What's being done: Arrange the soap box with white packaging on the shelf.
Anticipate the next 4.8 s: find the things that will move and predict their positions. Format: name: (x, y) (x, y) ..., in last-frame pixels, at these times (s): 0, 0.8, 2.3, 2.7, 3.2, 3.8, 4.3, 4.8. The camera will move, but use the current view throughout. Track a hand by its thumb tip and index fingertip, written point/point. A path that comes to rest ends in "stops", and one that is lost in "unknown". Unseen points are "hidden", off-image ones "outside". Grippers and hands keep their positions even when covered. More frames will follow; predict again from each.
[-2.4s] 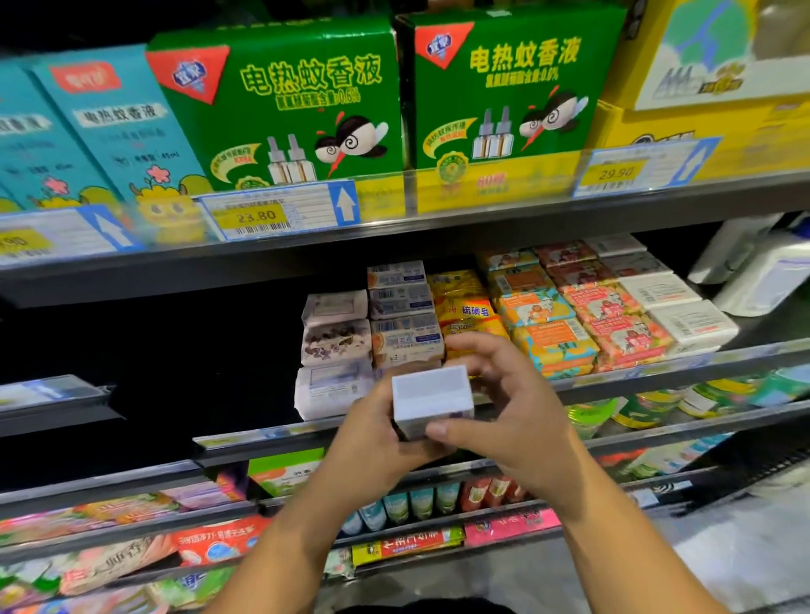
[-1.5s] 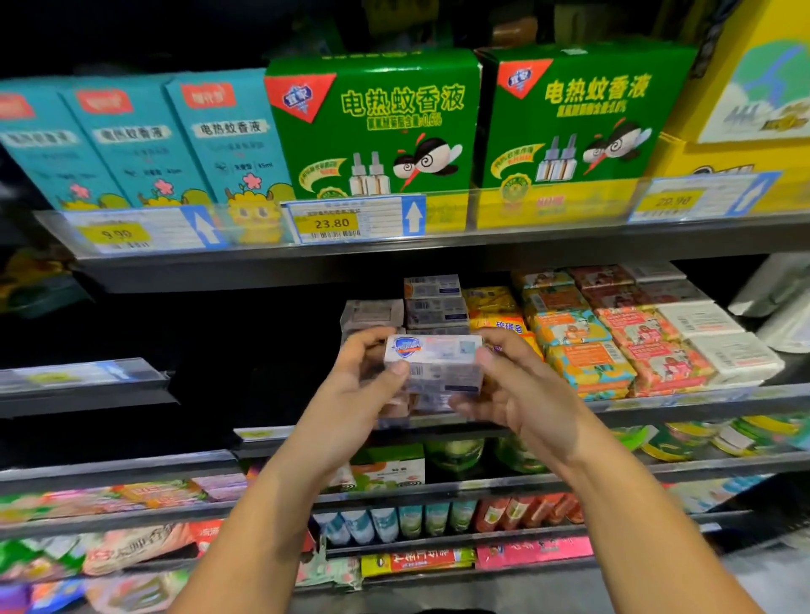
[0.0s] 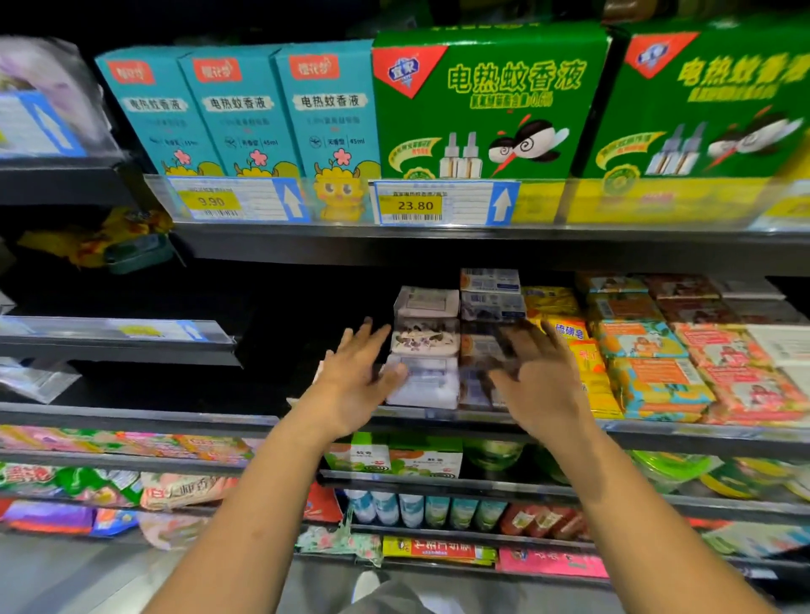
white and orange Safeguard soap box: (485, 346) (520, 358) (506, 411) (502, 404) (508, 407) (451, 385) (409, 392) (383, 396)
left hand: (408, 363)/(389, 320) (449, 353)/(443, 322) (498, 423)/(488, 367) (492, 413)/(481, 366) (487, 462)/(478, 362) (421, 373)/(411, 336) (394, 410)/(382, 356) (374, 404)/(350, 340)
right hand: (489, 357)/(495, 329) (519, 378)/(549, 327) (532, 396)/(540, 361) (522, 441)/(520, 386) (528, 384)/(539, 355) (457, 381)/(462, 363) (405, 446)/(428, 383) (388, 428)/(425, 371)

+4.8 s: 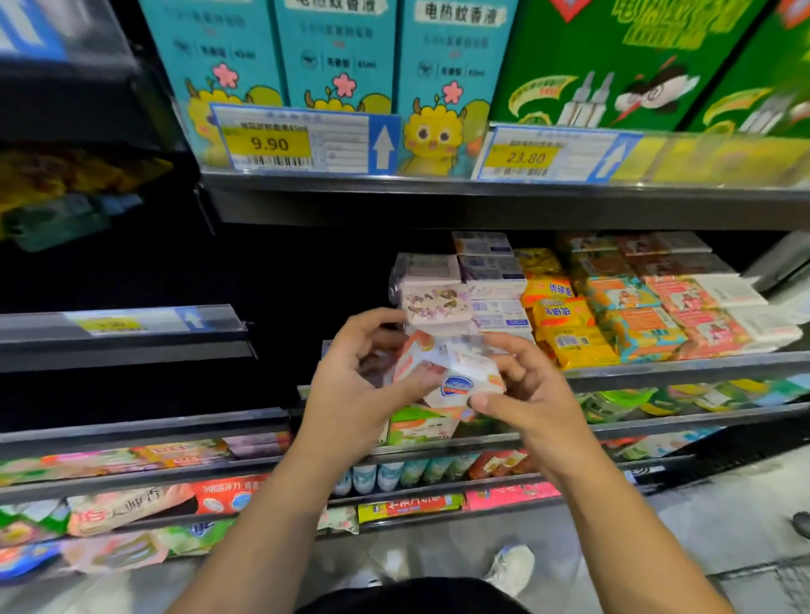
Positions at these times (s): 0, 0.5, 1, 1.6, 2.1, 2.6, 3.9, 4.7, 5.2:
white and orange Safeguard soap box: (448, 371) (468, 347) (476, 341) (446, 318) (373, 294) (349, 312) (365, 315) stops
white and purple Safeguard soap box: (491, 270) (491, 270) (491, 270) (491, 270) (491, 270) (491, 270) (511, 294) (503, 344) (513, 355)
left hand: (450, 380)/(412, 315) (449, 390)/(406, 318) (416, 310)/(398, 314) (437, 350)/(419, 293) (364, 327)/(353, 270) (389, 327)/(369, 304) (475, 330)/(453, 280) (497, 348)/(485, 319) (484, 374)/(489, 311)
right hand: (463, 404)/(475, 340) (471, 370)/(487, 312) (489, 316)/(480, 320) (443, 316)/(441, 284) (428, 346)/(427, 296) (429, 343)/(428, 294) (513, 312)/(530, 285) (533, 331)/(503, 335) (534, 325)/(514, 317)

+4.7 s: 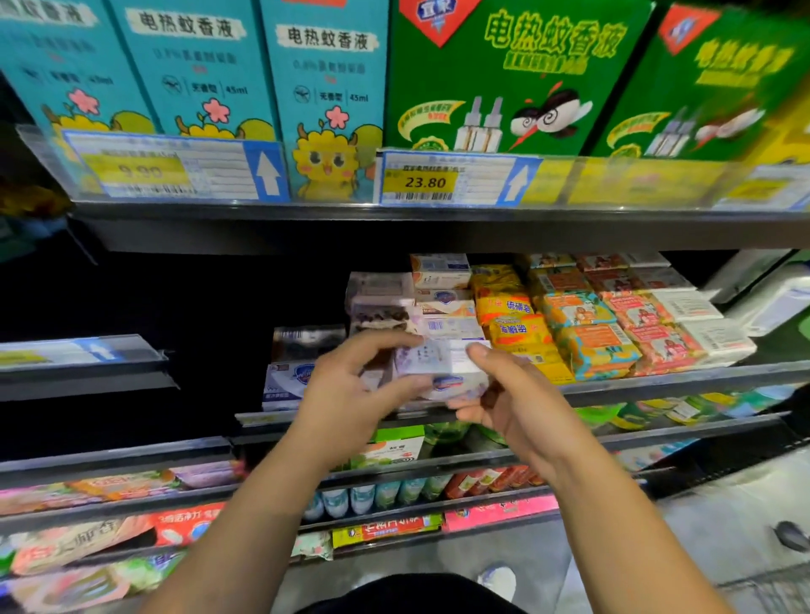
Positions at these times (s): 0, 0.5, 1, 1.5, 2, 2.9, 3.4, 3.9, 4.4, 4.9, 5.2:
white and purple Safeguard soap box: (440, 368) (440, 383) (411, 380) (385, 369) (418, 378) (419, 370) (370, 359) (410, 366) (387, 379) (374, 359) (345, 346)
left hand: (428, 373)/(417, 344) (408, 404)/(413, 337) (388, 437)/(389, 336) (346, 339)/(365, 331) (400, 406)/(402, 342) (402, 422)/(403, 326) (406, 381)/(378, 308) (412, 401)/(403, 337) (349, 339)/(345, 345) (361, 368)/(345, 335) (346, 373)/(324, 299)
right hand: (466, 355)/(444, 357) (461, 350)/(444, 342) (436, 355)/(433, 330) (410, 423)/(403, 338) (444, 332)/(425, 341) (443, 338)/(431, 333) (382, 407)/(392, 347) (398, 393)/(423, 304) (416, 349)/(418, 362) (405, 315)/(406, 324) (368, 335)/(368, 301)

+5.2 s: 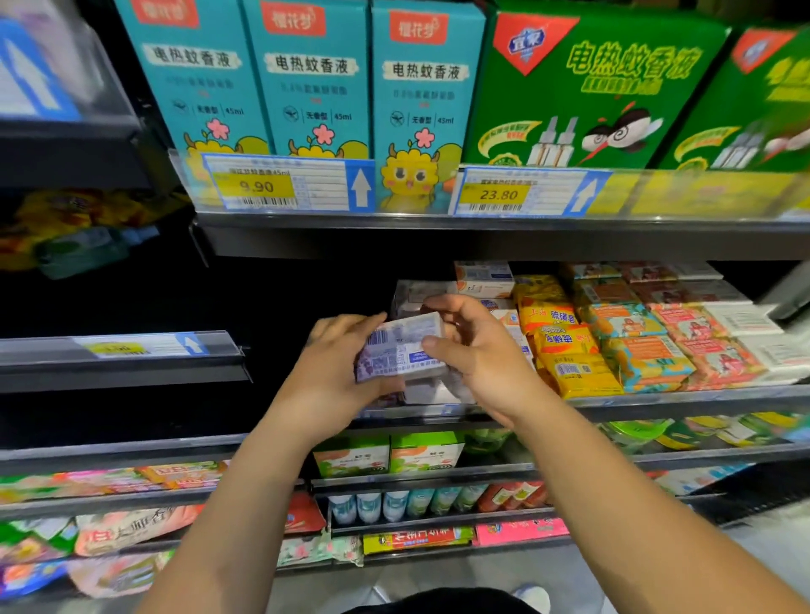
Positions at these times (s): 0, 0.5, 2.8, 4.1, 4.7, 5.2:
white and purple Safeguard soap box: (402, 348) (354, 302) (357, 316) stops
white and orange Safeguard soap box: (485, 277) (485, 277) (522, 289) (472, 388) (485, 392) (464, 391)
left hand: (400, 375)/(379, 304) (348, 332)/(336, 284) (469, 337)/(436, 304) (448, 435)/(448, 371) (474, 437)/(467, 365) (452, 429)/(428, 349)
right hand: (423, 338)/(424, 307) (394, 351)/(420, 304) (524, 320)/(546, 312) (487, 368)/(486, 343) (497, 356)/(489, 353) (480, 366)/(474, 344)

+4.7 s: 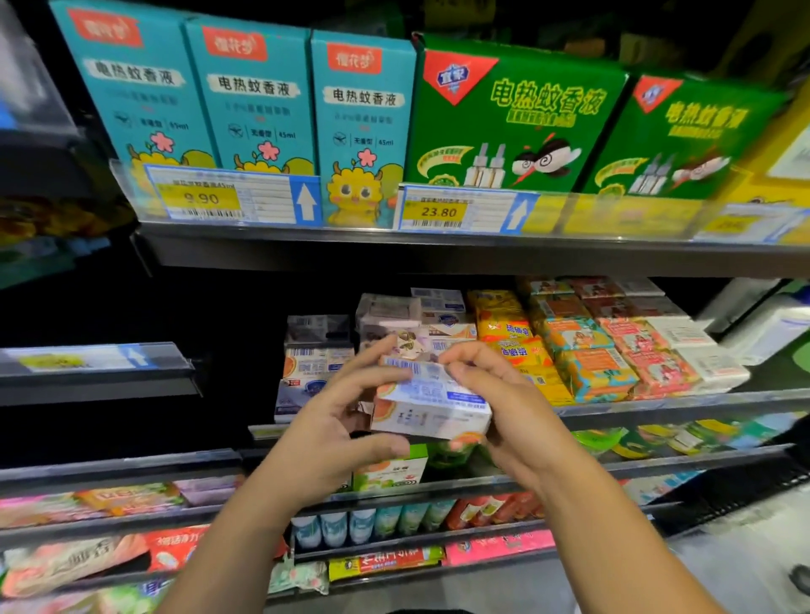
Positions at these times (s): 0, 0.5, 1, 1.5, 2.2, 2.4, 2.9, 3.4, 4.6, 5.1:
white and orange Safeguard soap box: (430, 400) (412, 400) (420, 416) (429, 414) (512, 437) (530, 450) (509, 439) (417, 369) (306, 299) (321, 293)
left hand: (419, 444)/(416, 375) (400, 438)/(381, 360) (391, 415)/(378, 358) (406, 427)/(391, 379) (528, 489)/(488, 403) (534, 499)/(492, 419) (480, 398)/(463, 409) (391, 361)/(388, 340) (311, 326)/(291, 296) (326, 323)/(314, 287)
right hand: (446, 366)/(439, 363) (430, 376)/(425, 355) (438, 400)/(441, 367) (452, 451)/(456, 401) (513, 469)/(524, 381) (537, 484)/(545, 395) (539, 414)/(529, 439) (458, 355)/(442, 344) (340, 361)/(369, 299) (339, 356)/(368, 302)

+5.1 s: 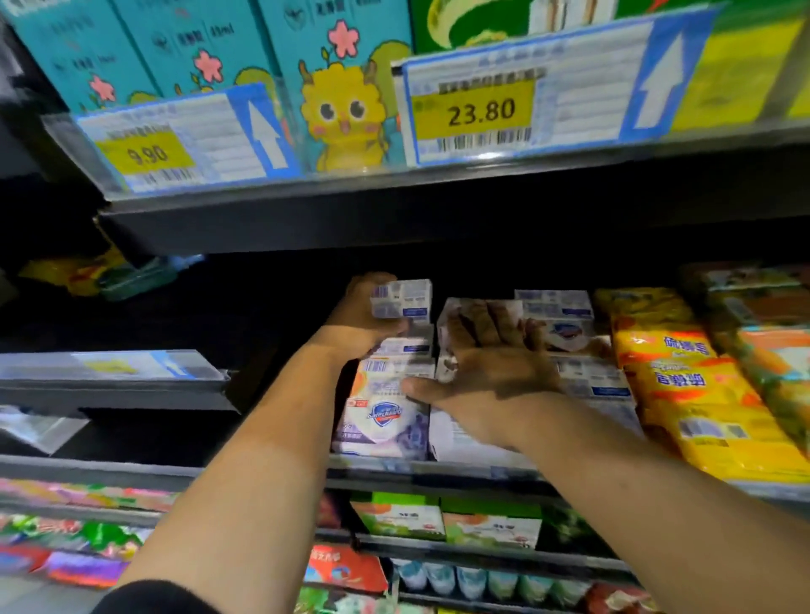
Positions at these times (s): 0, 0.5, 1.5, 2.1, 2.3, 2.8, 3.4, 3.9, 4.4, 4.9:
white and blue Safeguard soap box: (553, 305) (553, 305) (556, 307) (552, 300) (547, 300) (622, 304) (665, 434) (539, 453) (600, 433) (692, 406)
left hand: (406, 334)/(394, 293) (405, 315)/(406, 296) (550, 382)/(529, 309) (553, 383)/(513, 315) (554, 383)/(512, 313) (553, 377)/(513, 298) (524, 364)/(556, 275) (504, 381)/(508, 362) (537, 462)/(546, 369) (661, 460)/(668, 350)
right hand: (408, 374)/(450, 307) (416, 360)/(441, 313) (560, 340)/(551, 283) (576, 340)/(552, 270) (565, 334)/(552, 271) (626, 332)/(640, 305) (686, 410)/(710, 379) (607, 456)/(596, 434) (742, 514)/(612, 417) (778, 381)/(696, 367)

